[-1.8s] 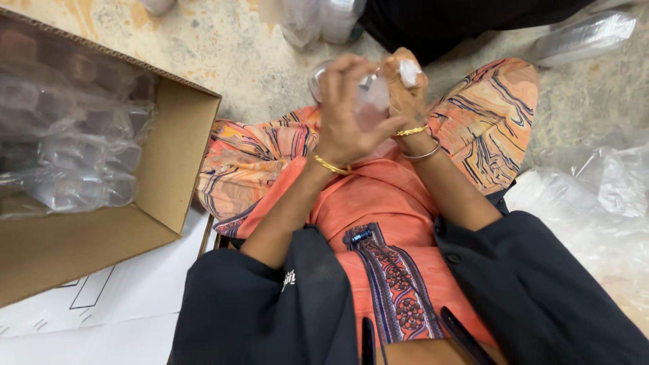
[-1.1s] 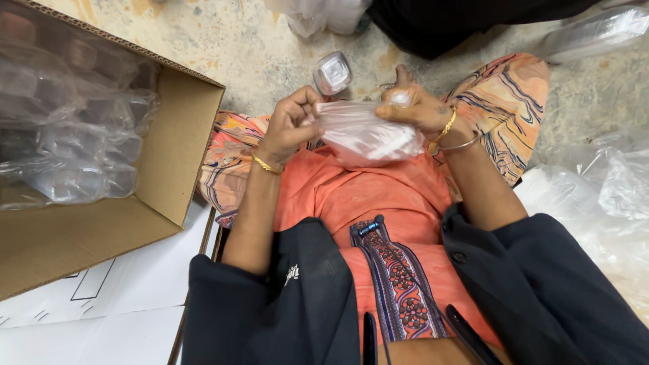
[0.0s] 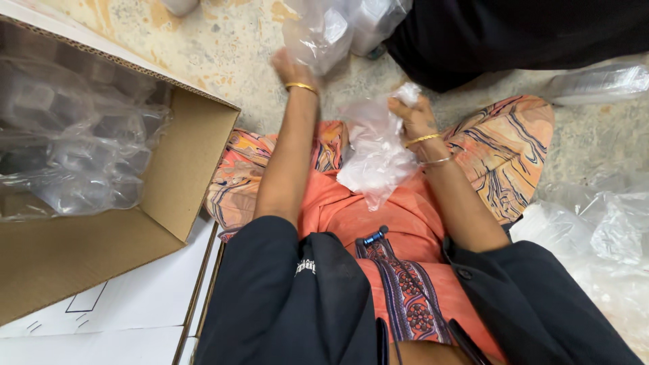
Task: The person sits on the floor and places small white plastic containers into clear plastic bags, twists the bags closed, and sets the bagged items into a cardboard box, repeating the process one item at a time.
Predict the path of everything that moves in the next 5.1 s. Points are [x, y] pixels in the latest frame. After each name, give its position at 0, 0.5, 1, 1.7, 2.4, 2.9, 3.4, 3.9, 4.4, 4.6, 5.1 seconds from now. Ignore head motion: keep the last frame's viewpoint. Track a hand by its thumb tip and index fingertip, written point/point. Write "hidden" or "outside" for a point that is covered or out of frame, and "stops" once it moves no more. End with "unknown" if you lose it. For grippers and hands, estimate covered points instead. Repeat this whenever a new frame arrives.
bunch of clear plastic bags: [375, 152] [382, 144] [385, 135] [399, 133] [397, 138] [400, 141] [390, 176] [379, 144] [387, 153] stops
clear square plastic container: [329, 32] [327, 37] [327, 37] [327, 37] [327, 37] [327, 37] [327, 37] [327, 37] [327, 37] [327, 37] [330, 16]
clear square plastic container: hidden hidden [254, 8] [327, 126] [327, 126] [327, 126] [327, 126] [327, 126] [352, 115] [343, 104] [329, 25]
clear plastic bag: [314, 36] [316, 38] [316, 38] [316, 38] [316, 38] [316, 38] [316, 38] [316, 38] [316, 38] [316, 38] [322, 18]
clear plastic bag: hidden hidden hidden hidden hidden hidden [345, 164] [322, 95] [351, 105] [332, 99] [308, 24]
right hand: [386, 98]/[392, 96] [410, 104]/[411, 97] [404, 108]/[417, 99] [406, 107]/[416, 103] [405, 107]/[421, 109] [408, 103]/[404, 109] [383, 145]/[403, 151] [351, 103]/[365, 86] [370, 100]/[377, 94] [367, 104]/[378, 101] [361, 102]/[367, 98]

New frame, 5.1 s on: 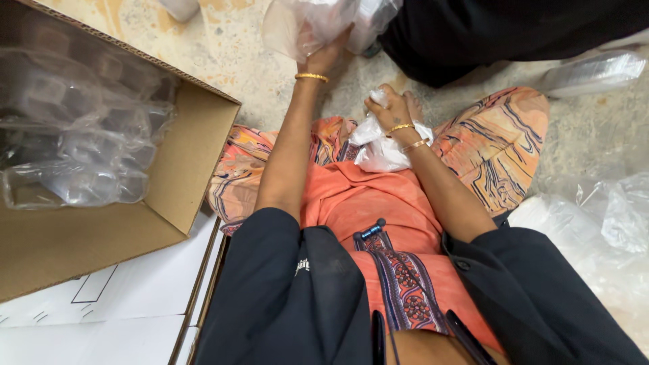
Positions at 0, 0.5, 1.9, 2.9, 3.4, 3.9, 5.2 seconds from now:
bunch of clear plastic bags: [385, 144] [383, 143] [376, 133] [375, 133] [373, 131] [373, 127] [395, 114]
clear square plastic container: [329, 16] outside [83, 168] hidden hidden hidden hidden
clear square plastic container: [327, 16] [315, 18] [111, 169] [44, 133] hidden hidden hidden
clear square plastic container: [180, 7] [180, 7] hidden hidden hidden hidden [346, 85]
clear plastic bag: [321, 20] outside [73, 172] hidden hidden hidden hidden
clear plastic bag: [309, 22] [300, 23] [117, 147] [55, 127] hidden hidden hidden
left hand: [354, 21]/[346, 12] [344, 35]/[335, 20] [174, 162]/[147, 152] outside unknown
right hand: [361, 96]/[367, 93] [362, 95]/[370, 88] [354, 90]/[358, 85] [352, 90]/[356, 85] [347, 91]/[351, 90] [374, 90]/[372, 75] [410, 90]/[427, 83]

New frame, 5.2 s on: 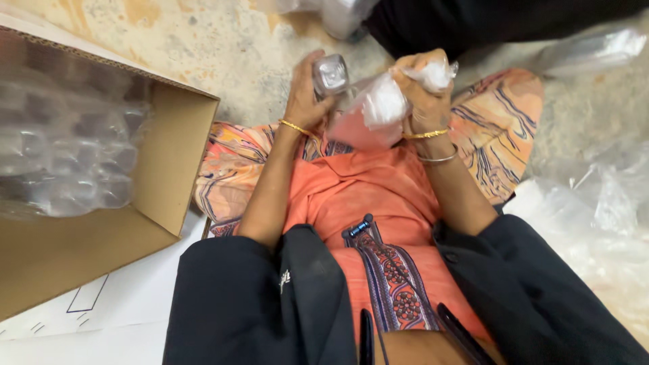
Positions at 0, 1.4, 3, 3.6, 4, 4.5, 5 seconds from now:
bunch of clear plastic bags: [380, 106] [370, 120] [369, 118] [368, 122] [366, 129] stops
clear square plastic container: [330, 76] [302, 3] stops
clear square plastic container: hidden hidden outside [296, 98] stops
clear plastic bag: hidden [329, 73] [303, 21] stops
left hand: [332, 90]/[317, 48] [300, 64]/[302, 58] outside [341, 108]/[335, 79] [356, 114]/[347, 105] [354, 109]/[351, 111] [367, 121]/[350, 101]
right hand: [395, 80]/[412, 73] [345, 62]/[352, 53] [375, 85]/[390, 73] [375, 87]/[380, 83] [372, 94]/[382, 91] [375, 86]/[378, 93] [367, 96]/[385, 80]

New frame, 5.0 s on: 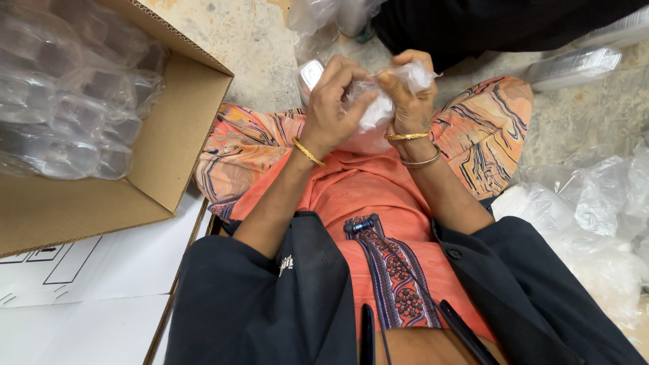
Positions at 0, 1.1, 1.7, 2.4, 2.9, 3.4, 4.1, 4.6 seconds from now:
bunch of clear plastic bags: [377, 106] [384, 111] [374, 103] [382, 107] [376, 106] [381, 109] [362, 125] [384, 113]
clear square plastic container: [311, 77] [311, 77] outside stops
clear square plastic container: hidden hidden hidden hidden outside [319, 26] stops
clear plastic bag: hidden [302, 76] outside outside stops
clear plastic bag: hidden hidden hidden hidden hidden hidden [349, 113] [317, 64]
left hand: [381, 94]/[366, 75] [300, 80]/[296, 75] [310, 21]/[304, 23] outside [277, 8]/outside [344, 66]/[326, 26] [340, 103]/[333, 86] [293, 66]/[292, 67]
right hand: [380, 76]/[398, 63] [337, 62]/[349, 58] [366, 77]/[371, 72] [385, 85]/[390, 83] [386, 80]/[396, 69] [399, 66]/[410, 65] [373, 78]/[377, 77] [342, 70]/[347, 51]

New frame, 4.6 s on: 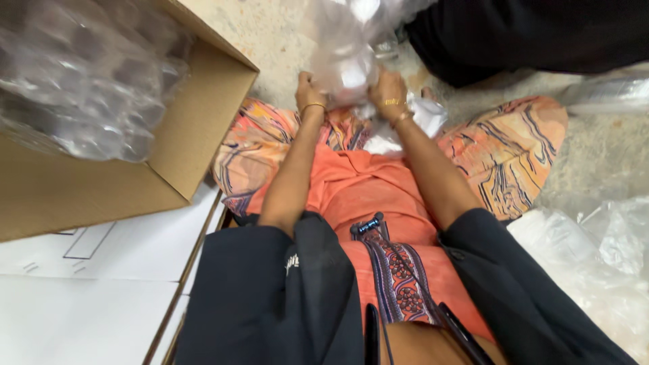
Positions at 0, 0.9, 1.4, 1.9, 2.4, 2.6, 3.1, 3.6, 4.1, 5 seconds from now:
bunch of clear plastic bags: [406, 124] [386, 117] [390, 126] [391, 132] [393, 133] [390, 122] [381, 130] [373, 126] [378, 119] [388, 130]
clear plastic bag: [343, 67] [346, 37] stops
clear plastic bag: hidden hidden hidden hidden hidden hidden hidden hidden [357, 100] [356, 140]
left hand: [319, 67]/[317, 67] outside unknown
right hand: [367, 76]/[375, 57] [389, 86]/[393, 91] [394, 108]/[402, 92] [397, 109]/[403, 97] [410, 92]/[416, 91] [418, 80]/[414, 86] [400, 78]/[392, 88] [390, 81]/[388, 83] [382, 90]/[392, 72] [383, 101]/[388, 101]

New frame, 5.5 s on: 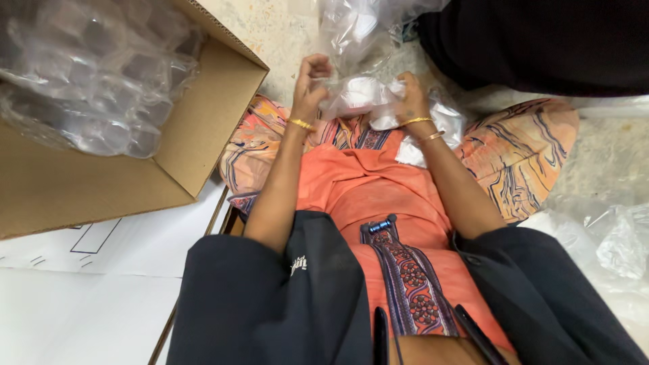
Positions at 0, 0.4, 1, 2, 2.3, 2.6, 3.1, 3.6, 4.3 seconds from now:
bunch of clear plastic bags: [421, 127] [424, 125] [418, 76] [383, 53] [383, 54] [381, 66] [331, 111] [350, 131] [417, 119]
clear square plastic container: [360, 93] [380, 97] outside outside outside [375, 7] [223, 101] [60, 115] hidden
clear plastic bag: [360, 97] [386, 94] [361, 10] [359, 11] [363, 6] [370, 13] [234, 87] [68, 106] hidden
left hand: [333, 85]/[328, 53] [378, 111]/[368, 69] [383, 33]/outside [377, 41]/[360, 2] [379, 43]/[366, 9] [374, 53]/[359, 29] [293, 128]/[277, 114] [69, 132]/[53, 133] outside
right hand: [382, 86]/[395, 70] [386, 87]/[392, 75] [393, 49]/[427, 1] [362, 43]/outside [362, 43]/outside [363, 48]/outside [308, 127]/[294, 52] [327, 135]/[316, 90] [424, 89]/[425, 91]

